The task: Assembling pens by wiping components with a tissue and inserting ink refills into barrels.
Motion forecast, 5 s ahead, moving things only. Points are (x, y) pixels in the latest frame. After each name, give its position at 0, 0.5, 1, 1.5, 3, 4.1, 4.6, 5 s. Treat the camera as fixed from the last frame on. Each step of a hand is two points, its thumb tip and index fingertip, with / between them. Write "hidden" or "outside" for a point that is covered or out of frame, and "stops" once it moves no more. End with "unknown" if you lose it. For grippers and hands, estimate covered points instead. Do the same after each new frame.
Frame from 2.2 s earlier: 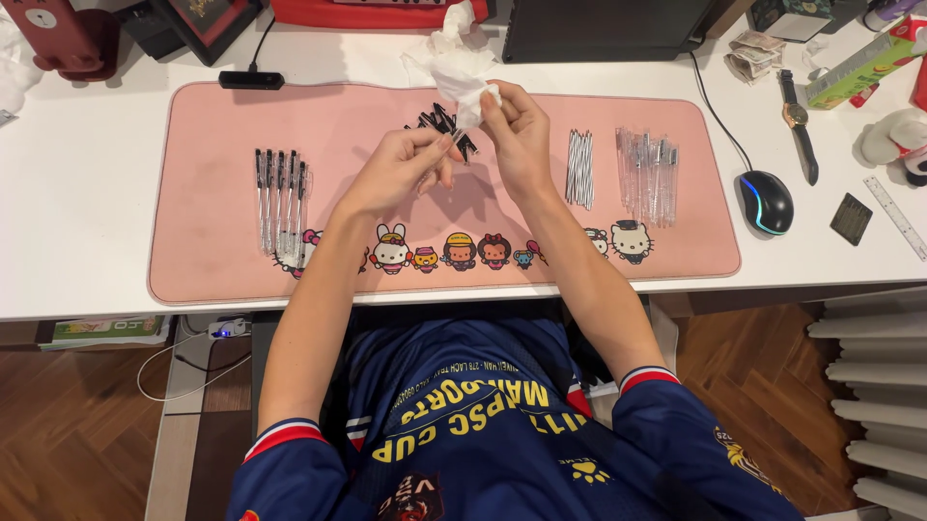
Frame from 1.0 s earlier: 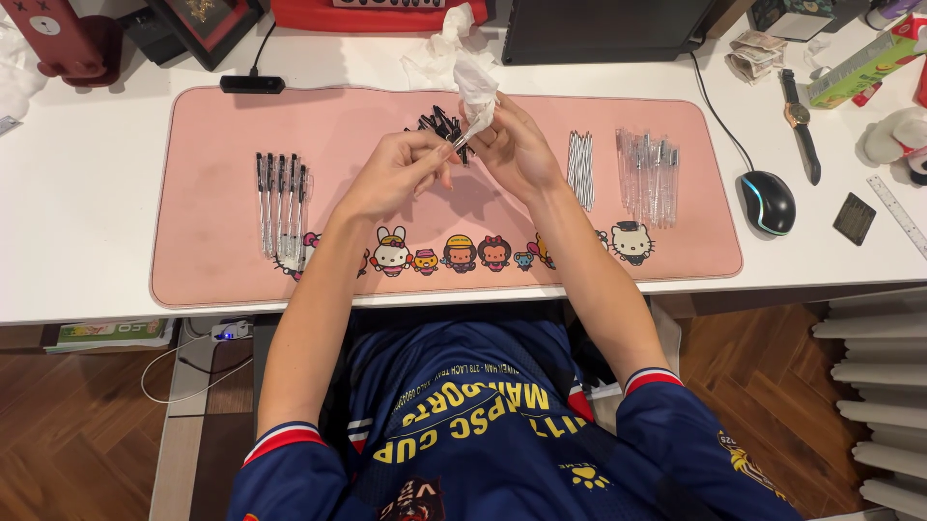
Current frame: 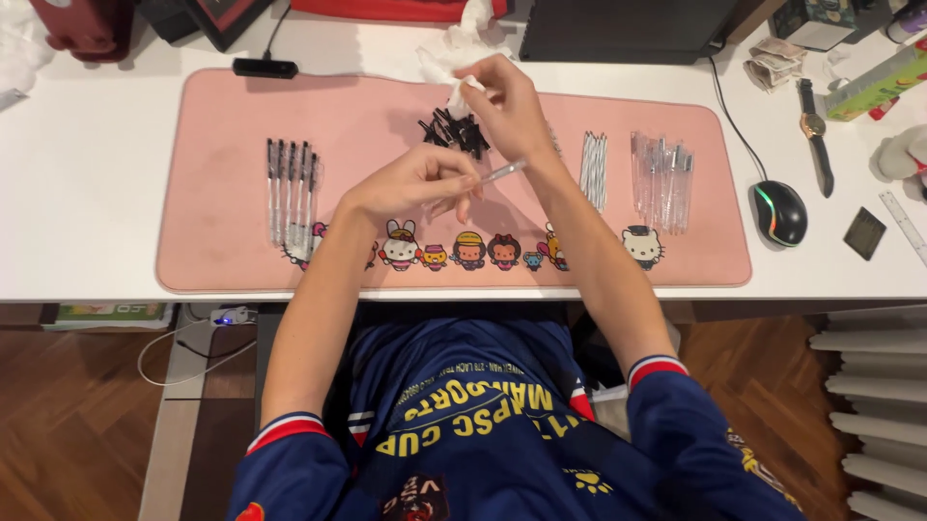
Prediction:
clear pen barrel: (481, 181) (446, 115) (454, 131) (492, 112) (469, 222) (464, 213) (464, 139) (460, 63)
white tissue: (452, 82) (444, 43) (420, 54) stops
left hand: (476, 186)/(482, 201) (443, 127)/(461, 130) (453, 136)/(472, 136) (443, 121)/(441, 113) (439, 220)/(434, 215) (432, 214)/(426, 213) (407, 131)/(405, 130) (405, 64)/(404, 62)
right hand: (465, 85)/(470, 85) (446, 50)/(448, 18) (482, 118)/(472, 95) (529, 105)/(524, 101) (571, 125)/(569, 135) (562, 122)/(556, 118) (576, 47)/(578, 52) (571, 56)/(570, 59)

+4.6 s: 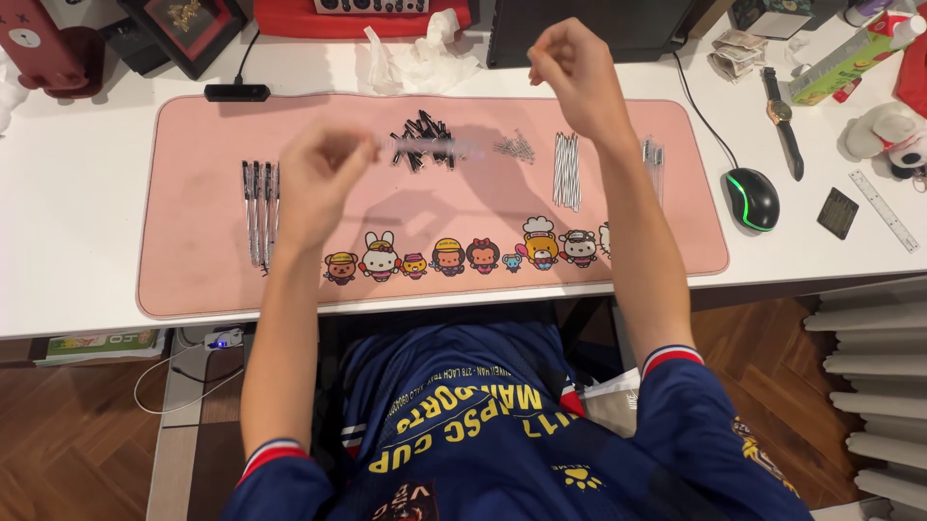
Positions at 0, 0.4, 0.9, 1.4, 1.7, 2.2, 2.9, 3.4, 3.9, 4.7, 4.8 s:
clear pen barrel: (432, 146) (425, 72) (415, 86) (427, 96) (432, 100) (447, 104) (454, 105) (452, 109) (448, 108) stops
small pen tip: hidden (526, 75) (500, 85) (498, 92) (487, 96) hidden hidden hidden hidden hidden hidden
left hand: (375, 142)/(373, 141) (369, 76)/(369, 75) (366, 94)/(364, 94) (376, 102)/(375, 103) (383, 106)/(379, 105) (408, 123)/(402, 120) (415, 135)/(411, 136) (412, 126)/(415, 132) (404, 122)/(411, 124) (404, 121)/(401, 124) (403, 121)/(400, 125)
right hand: (536, 51)/(539, 55) (532, 60)/(531, 63) (509, 82)/(507, 82) (508, 85)/(506, 88) (493, 94)/(494, 94) (504, 87)/(497, 85) (498, 94)/(494, 73) (499, 88)/(499, 86) (493, 98)/(493, 89) (488, 104)/(491, 104) (488, 104)/(491, 107)

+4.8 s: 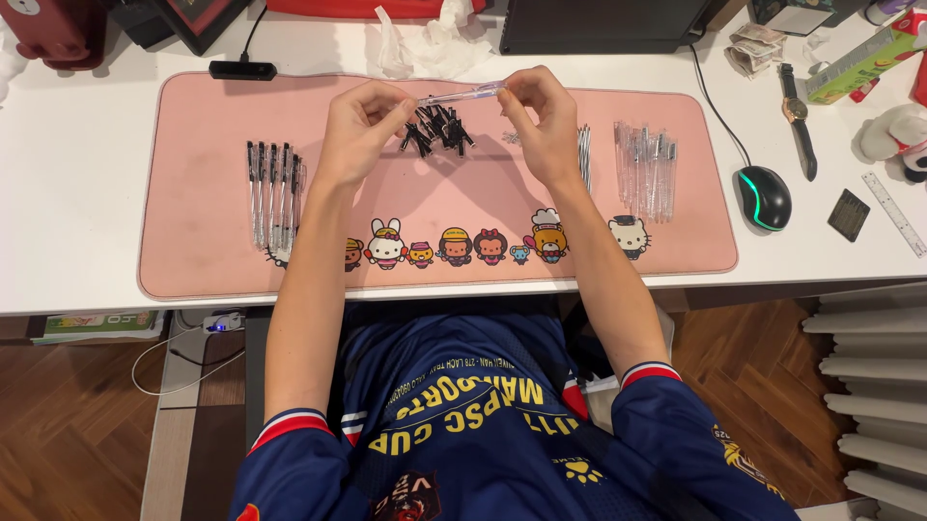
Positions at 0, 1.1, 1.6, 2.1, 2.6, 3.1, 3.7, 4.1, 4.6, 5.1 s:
clear pen barrel: (458, 97) (451, 206) stops
white tissue: (397, 49) (397, 49) (397, 49) (379, 33) (554, 103) (711, 88) (705, 89) (703, 90) (697, 91) (604, 69)
ink refill: hidden hidden hidden hidden hidden hidden hidden (545, 150) (547, 146) (557, 72)
left hand: (415, 105)/(411, 109) (415, 214)/(412, 208) (385, 71)/(396, 44) (359, 54)/(365, 26) (526, 160)/(544, 134) (551, 169)/(543, 182) (552, 176)/(546, 182) (539, 185)/(548, 179) (534, 189)/(549, 187) (533, 131)/(530, 132)
right hand: (502, 90)/(506, 93) (498, 210)/(496, 201) (503, 196)/(502, 174) (517, 187)/(518, 158) (550, 112)/(543, 104) (708, 93)/(699, 99) (701, 96)/(694, 100) (699, 96)/(695, 106) (696, 96)/(691, 107) (599, 75)/(613, 59)

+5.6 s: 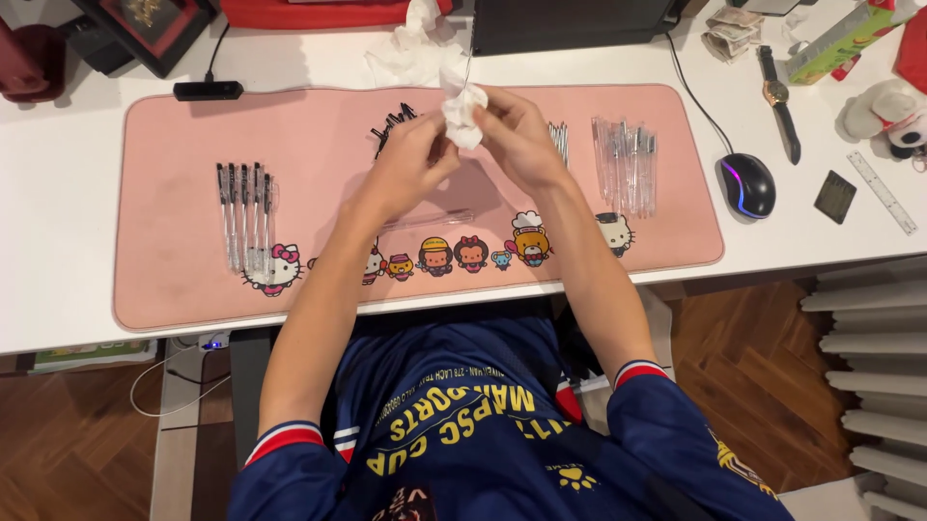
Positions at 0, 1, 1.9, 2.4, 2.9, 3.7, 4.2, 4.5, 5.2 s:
white tissue: (463, 116) (491, 100) (510, 87) (509, 89) (468, 122) (451, 188) (454, 193) (455, 179) (451, 192)
ink refill: (466, 84) (486, 108) (487, 107) (488, 108) (488, 100) (446, 151) (442, 148) (449, 156) (436, 141)
left hand: (455, 148)/(457, 146) (459, 141)/(449, 154) (451, 134)/(442, 149) (452, 131)/(447, 145) (462, 144)/(451, 146) (445, 134)/(446, 137) (435, 125)/(435, 127) (453, 143)/(455, 140) (427, 118)/(427, 119)
right hand: (470, 114)/(457, 91) (499, 92)/(497, 108) (519, 81)/(516, 106) (518, 83)/(520, 112) (473, 111)/(472, 126) (445, 175)/(457, 192) (448, 180)/(454, 193) (455, 168)/(452, 177) (446, 180)/(449, 194)

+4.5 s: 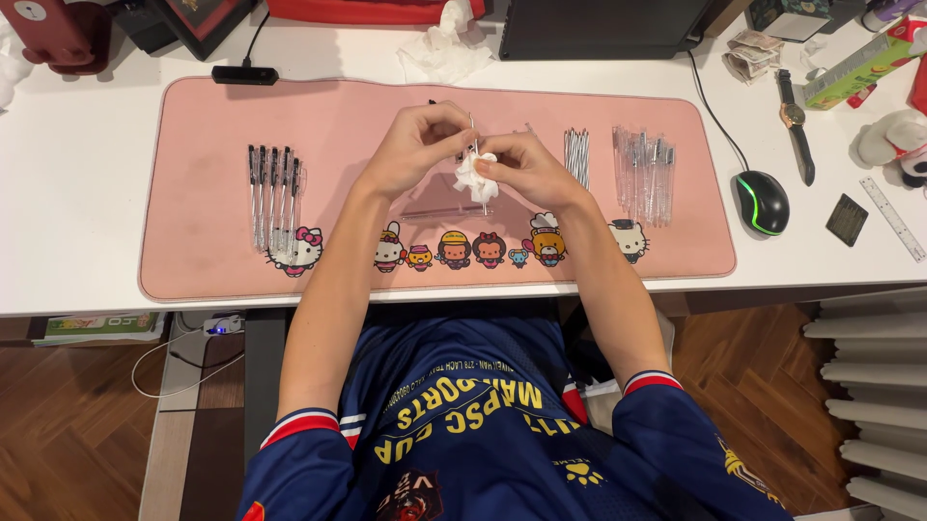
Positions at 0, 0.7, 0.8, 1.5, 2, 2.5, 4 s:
white tissue: (477, 175) (473, 186) (472, 188) (472, 186) (475, 179) (479, 171) (484, 116)
ink refill: (474, 152) (463, 136) (465, 137) (455, 119) (469, 140) (425, 98) (479, 134)
left hand: (479, 138)/(481, 136) (457, 112)/(456, 113) (464, 119)/(467, 125) (460, 114)/(453, 120) (479, 136)/(475, 137) (407, 78)/(406, 86) (481, 134)/(477, 134)
right hand: (477, 164)/(474, 173) (469, 174)/(470, 188) (467, 177)/(472, 191) (468, 174)/(468, 187) (478, 167)/(481, 178) (476, 160)/(481, 176) (487, 121)/(482, 124)

